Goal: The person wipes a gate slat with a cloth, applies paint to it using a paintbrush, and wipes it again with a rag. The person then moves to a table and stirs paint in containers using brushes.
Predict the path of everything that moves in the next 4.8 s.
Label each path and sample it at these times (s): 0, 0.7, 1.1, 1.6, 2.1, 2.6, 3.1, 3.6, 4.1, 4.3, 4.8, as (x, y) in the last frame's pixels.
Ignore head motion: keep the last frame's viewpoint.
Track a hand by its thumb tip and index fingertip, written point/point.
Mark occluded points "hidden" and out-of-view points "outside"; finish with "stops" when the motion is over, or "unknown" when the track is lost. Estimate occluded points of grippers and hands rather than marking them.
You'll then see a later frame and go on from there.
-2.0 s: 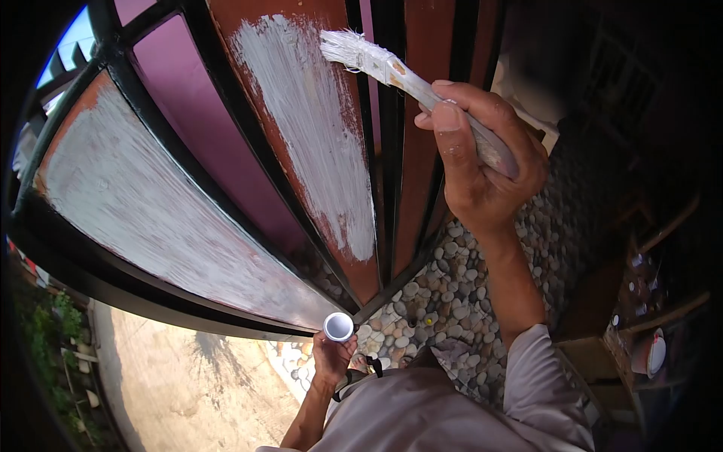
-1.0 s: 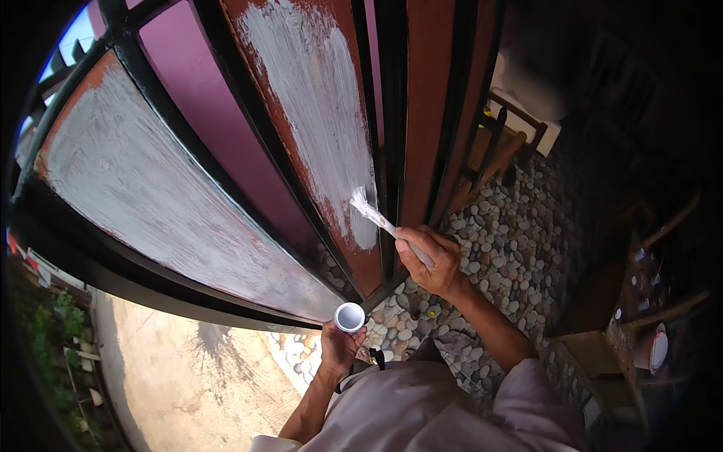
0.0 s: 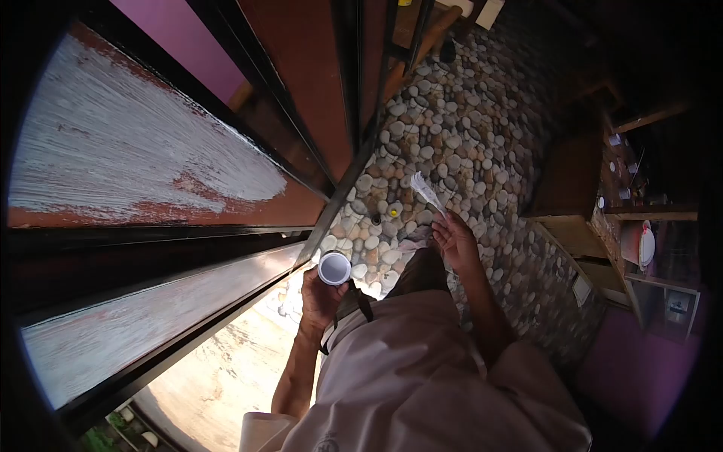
paintbrush with white bristles: (436, 202) (489, 177) (476, 213) (415, 197) (388, 180) (403, 182) (377, 195) stops
small white paint cup: (333, 269) (408, 243) (401, 268) (372, 250) (360, 211) (370, 196) stops
stained grey-pink rag: (413, 245) (413, 245) (413, 245) (413, 245) (413, 245) (413, 245) (413, 245) (413, 245) (425, 189) (429, 188) (421, 221)
left hand: (316, 266)/(334, 258) (392, 249)/(401, 234) (386, 273)/(397, 261) (362, 254)/(370, 245) (353, 213)/(359, 212) (363, 196)/(369, 196) (353, 213)/(355, 215) (365, 228)/(364, 226) (396, 237)/(395, 233) (409, 220)/(407, 213) (415, 216)/(413, 211)
right hand: (452, 216)/(446, 211) (504, 187)/(494, 186) (491, 224)/(485, 221) (426, 202)/(421, 202) (397, 182)/(394, 179) (412, 185)/(409, 180) (385, 200)/(384, 196) (394, 190)/(396, 185) (428, 185)/(430, 184) (434, 186)/(436, 187) (417, 215)/(414, 210)

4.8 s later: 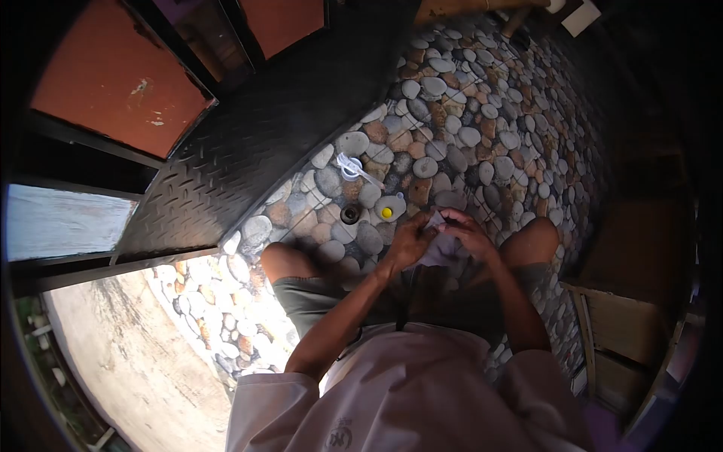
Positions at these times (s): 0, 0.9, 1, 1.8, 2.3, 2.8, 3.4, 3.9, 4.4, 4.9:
stained grey-pink rag: (438, 244) (384, 245) (386, 239) (379, 203) (374, 218) (387, 222) (375, 229) (370, 228) (369, 228) (356, 216)
small brown glass bottle: (350, 212) (350, 212) (350, 212) (343, 221) (330, 221) (335, 221) (335, 221) (332, 217) (337, 214) (328, 219)
left hand: (438, 228)/(436, 218) (365, 254)/(356, 243) (356, 245)/(346, 228) (352, 230)/(342, 212) (329, 234)/(322, 216) (331, 239)/(325, 222) (333, 242)/(321, 225) (330, 237)/(319, 220) (335, 239)/(323, 222) (342, 225)/(329, 211)
right hand: (441, 228)/(438, 215) (367, 239)/(364, 235) (366, 232)/(364, 229) (363, 211)/(361, 203) (360, 214)/(353, 201) (371, 213)/(363, 202) (368, 215)/(359, 202) (363, 213)/(355, 203) (364, 211)/(357, 201) (366, 199)/(360, 190)

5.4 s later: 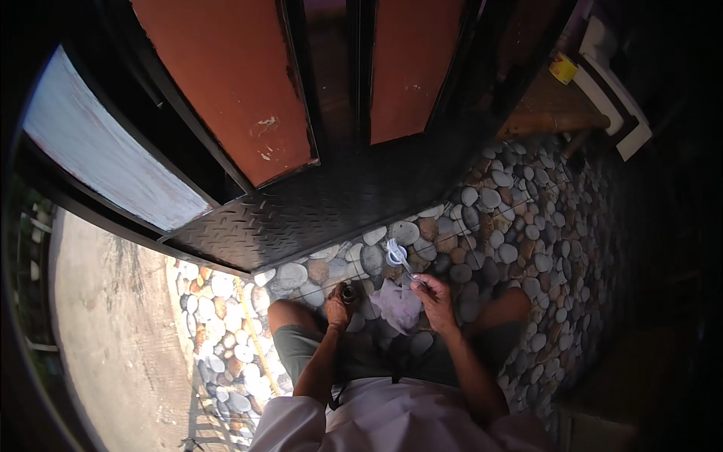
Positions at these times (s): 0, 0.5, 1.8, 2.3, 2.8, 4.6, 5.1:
stained grey-pink rag: (396, 304) (367, 204) (308, 82) hidden hidden hidden hidden
left hand: (357, 300)/(344, 285) (319, 309)/(287, 293) (318, 307)/(290, 287) (271, 348)/(252, 339) (259, 347)/(242, 342) unknown
right hand: (412, 287)/(411, 279) (366, 181)/(362, 163) outside unknown

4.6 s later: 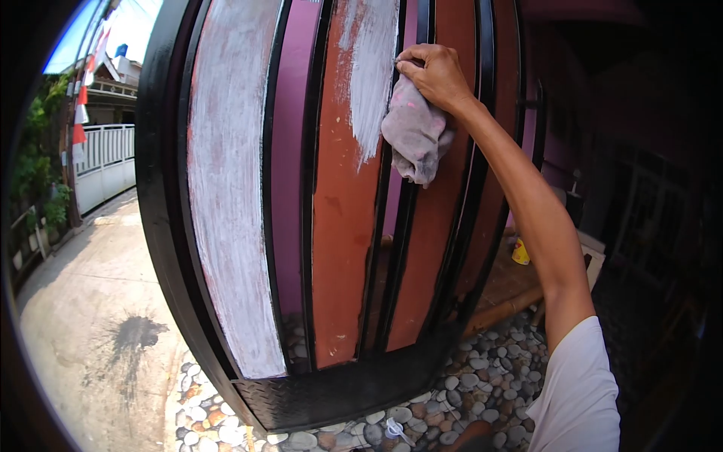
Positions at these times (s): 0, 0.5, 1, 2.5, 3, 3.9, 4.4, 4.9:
stained grey-pink rag: hidden hidden hidden (503, 314) (507, 28) outside outside outside

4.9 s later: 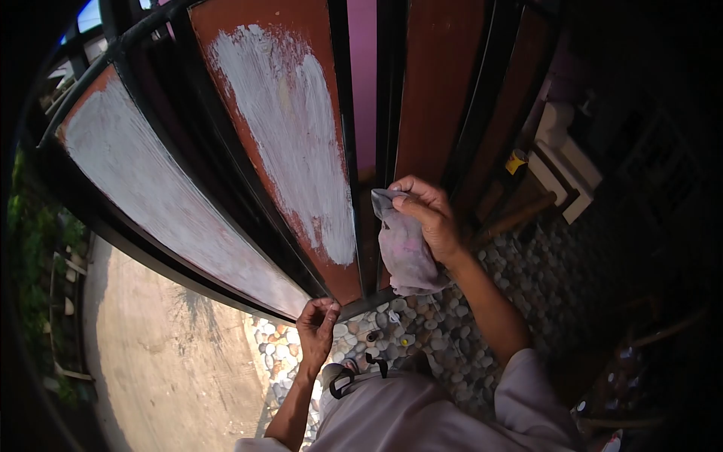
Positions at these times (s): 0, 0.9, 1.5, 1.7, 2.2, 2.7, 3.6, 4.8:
stained grey-pink rag: (406, 251) (424, 318) (402, 313) (401, 299) (392, 229) (381, 228) (374, 234) (365, 146)
left hand: (335, 308)/(332, 304) (417, 291)/(423, 283) (388, 282)/(370, 271) (347, 296)/(342, 290) (299, 385)/(297, 386) (308, 398)/(301, 400) (311, 397)/(303, 397) (314, 393)/(307, 394)
right hand: (399, 201)/(387, 198) (438, 279)/(436, 271) (407, 288)/(413, 280) (398, 248)/(397, 236) (388, 157)/(389, 141) (360, 156)/(351, 144) (365, 179)/(351, 167) (347, 46)/(341, 27)

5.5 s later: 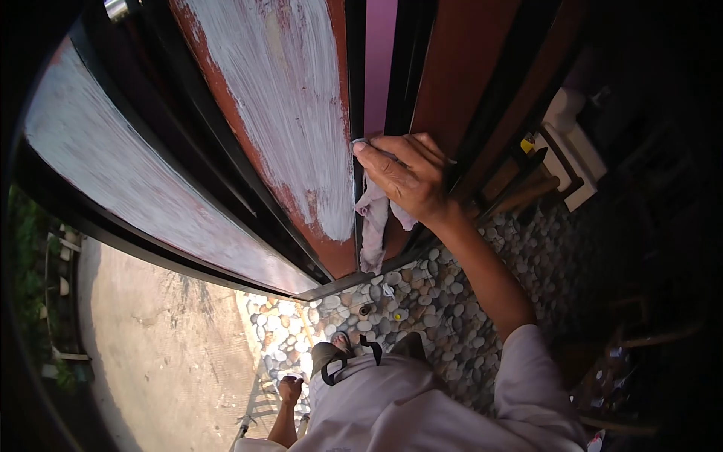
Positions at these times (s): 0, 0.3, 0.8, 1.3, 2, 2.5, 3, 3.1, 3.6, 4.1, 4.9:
stained grey-pink rag: (374, 220) (370, 240) (370, 254) (376, 275) (369, 269) (367, 263) (371, 268) (372, 266) (368, 287) (330, 322) (290, 302)
left hand: (302, 379)/(295, 380) (301, 383)/(294, 382) (296, 392)/(288, 392) (289, 392)/(281, 390) (287, 391)/(280, 390) (288, 388)/(281, 387) (288, 386)/(283, 385) (288, 386)/(282, 386) (288, 367)/(281, 365) (329, 333)/(332, 320) (303, 324)/(310, 319)
right hand: (368, 164)/(357, 146) (367, 205)/(357, 194) (366, 229)/(359, 220) (371, 239)/(373, 232) (362, 215)/(366, 211) (362, 209)/(366, 205) (369, 218)/(372, 216) (372, 216)/(375, 214) (358, 247)/(361, 245) (320, 293)/(325, 290) (283, 253)/(289, 240)

